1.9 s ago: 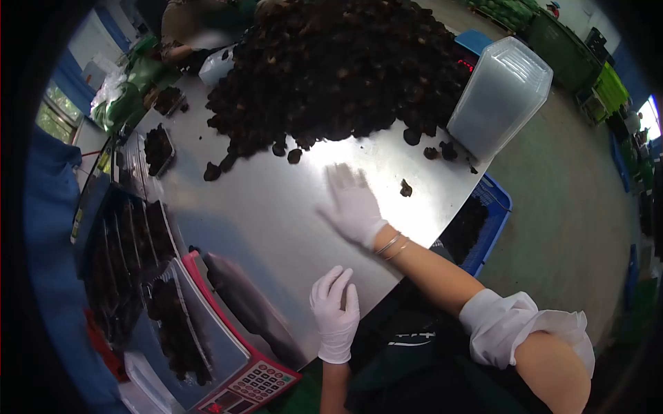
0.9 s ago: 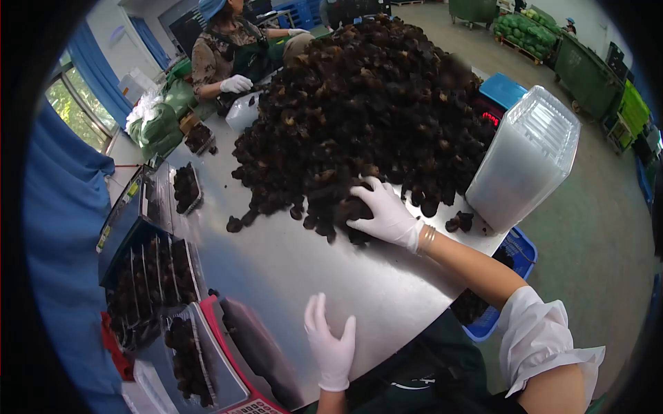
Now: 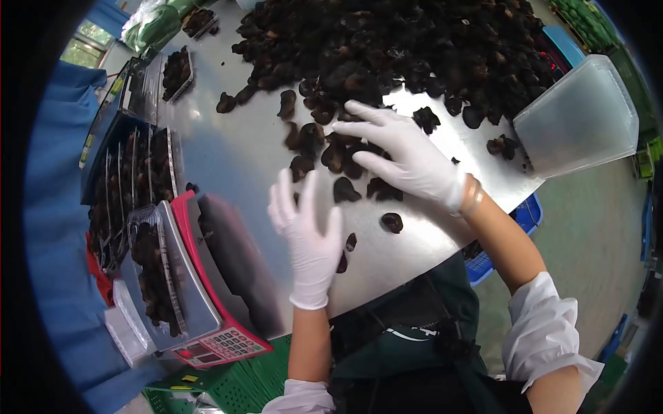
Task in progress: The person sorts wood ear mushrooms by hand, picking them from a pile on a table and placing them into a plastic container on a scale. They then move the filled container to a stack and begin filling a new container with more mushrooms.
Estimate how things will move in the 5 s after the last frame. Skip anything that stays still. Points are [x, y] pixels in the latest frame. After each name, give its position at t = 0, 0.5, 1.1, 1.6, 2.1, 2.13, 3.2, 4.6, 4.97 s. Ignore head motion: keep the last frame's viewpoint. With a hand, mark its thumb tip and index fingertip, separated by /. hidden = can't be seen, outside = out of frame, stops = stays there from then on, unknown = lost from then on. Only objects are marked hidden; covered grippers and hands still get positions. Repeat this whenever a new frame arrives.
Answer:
round brown wood ear mushroom: hidden [345, 129] [345, 129] [345, 129] [345, 129] [345, 129] [346, 152] [408, 159] [408, 159]
broad brown wood ear mushroom: hidden [365, 160] [386, 166] [411, 133] hidden hidden hidden hidden hidden
left hand: [332, 213]/[312, 175] [301, 243]/[288, 220] [303, 243]/[292, 222] [304, 242]/[293, 223] [305, 242]/[294, 222] [305, 242]/[294, 222] [315, 202]/[306, 166] [286, 207]/[276, 189] [285, 207]/[277, 189]
right hand: [360, 155]/[343, 130] [390, 208]/[369, 188] [404, 170]/[394, 149] [393, 110]/[381, 108] [370, 214]/[342, 212] [371, 217]/[344, 213] [339, 162]/[326, 132] [407, 208]/[400, 208] [393, 205]/[385, 197]

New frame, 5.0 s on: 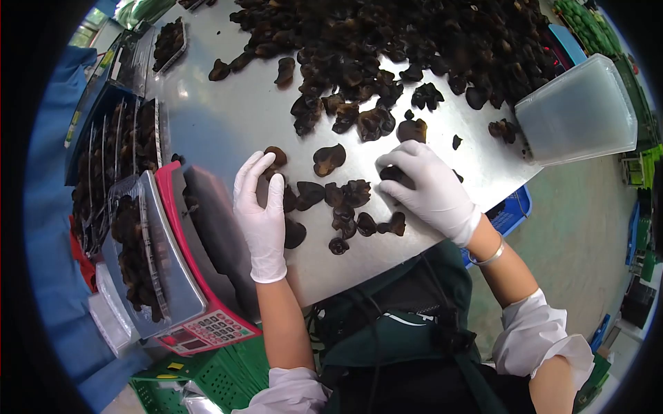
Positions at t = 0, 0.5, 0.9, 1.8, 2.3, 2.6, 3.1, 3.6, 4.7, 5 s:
folded brown wood ear mushroom: [345, 117] [345, 117] [345, 117] [345, 117] [342, 109] [526, 151] hidden hidden hidden hidden
dark curled wood ear mushroom: hidden hidden hidden hidden hidden hidden hidden [335, 176] [346, 170] [511, 140]
left hand: [278, 177]/[271, 157] [278, 175]/[273, 155] [272, 177]/[270, 159] [279, 176]/[273, 158] [279, 177]/[273, 159] [283, 177]/[279, 157] [273, 174]/[272, 159] [267, 174]/[265, 159] [286, 181]/[281, 147] [291, 187]/[293, 159]
right hand: [395, 177]/[388, 169] [553, 197]/[555, 186] [417, 213]/[408, 198] [480, 206]/[491, 174] [351, 116]/[346, 111] [531, 149]/[531, 124] [329, 211]/[315, 173] [309, 131]/[298, 116] [354, 178]/[353, 154] [521, 170]/[543, 150]

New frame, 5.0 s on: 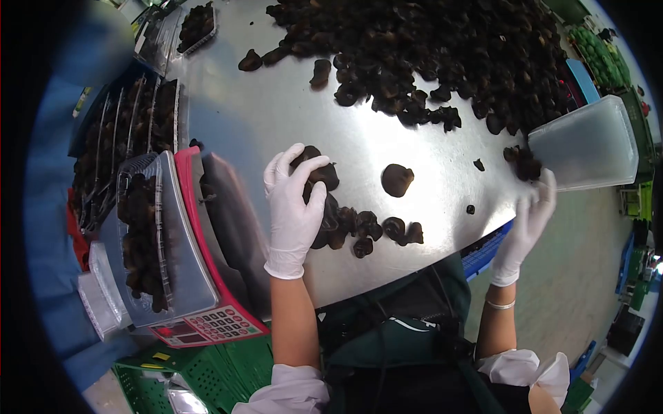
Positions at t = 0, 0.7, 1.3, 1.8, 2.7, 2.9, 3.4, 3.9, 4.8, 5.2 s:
round brown wood ear mushroom: [397, 179] [351, 197] [361, 198] stops
dark curled wood ear mushroom: [527, 168] [510, 180] hidden hidden hidden hidden hidden hidden hidden hidden
clump of black wood ear mushroom: hidden hidden hidden hidden hidden [418, 134] [416, 163] [402, 217] stops
left hand: [319, 188]/[325, 161] [300, 197]/[301, 186] [301, 190]/[301, 180] [291, 177]/[292, 173] [296, 177]/[296, 171] [296, 176]/[296, 168] [299, 175]/[302, 167] [300, 176]/[301, 167] [297, 176]/[294, 154] unknown
right hand: [532, 195]/[552, 179] [346, 175]/[322, 159] [506, 196]/[520, 170] [500, 183]/[517, 163] [375, 117]/[375, 83] [413, 89]/[409, 67] [418, 145]/[428, 100] [377, 131]/[384, 91] [425, 216]/[416, 194] [403, 229]/[397, 200]

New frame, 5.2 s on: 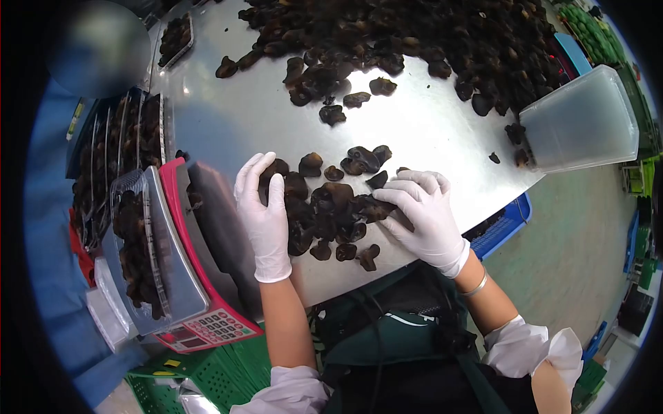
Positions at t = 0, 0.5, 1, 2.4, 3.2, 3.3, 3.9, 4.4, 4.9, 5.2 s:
large ragged wood ear mushroom: hidden hidden hidden [324, 79] [324, 79] [324, 79] [317, 90] [382, 137] [522, 221] hidden
clump of black wood ear mushroom: [383, 210] [431, 172] hidden hidden hidden hidden hidden hidden hidden hidden
right hand: [387, 223]/[377, 193] [409, 181]/[410, 157] [381, 203]/[383, 193] [395, 179]/[373, 157] [522, 177]/[524, 159] [498, 170]/[499, 149] [311, 74]/[304, 74] [385, 106]/[370, 109] [534, 185]/[531, 171] [317, 108]/[314, 89]

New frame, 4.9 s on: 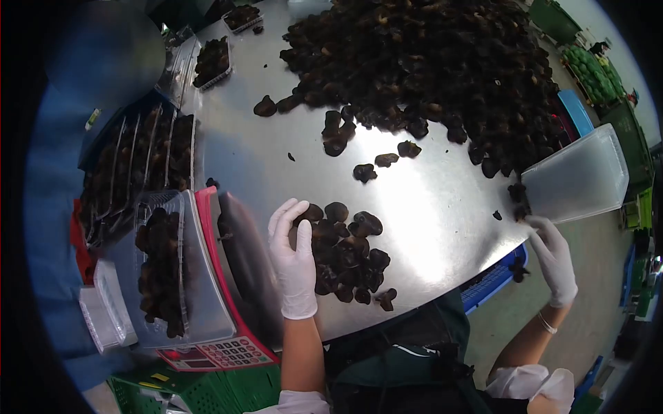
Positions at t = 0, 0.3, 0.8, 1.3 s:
right hand: [530, 238]/[528, 226] [357, 166]/[354, 148] [354, 147]/[354, 141] [416, 125]/[410, 115]

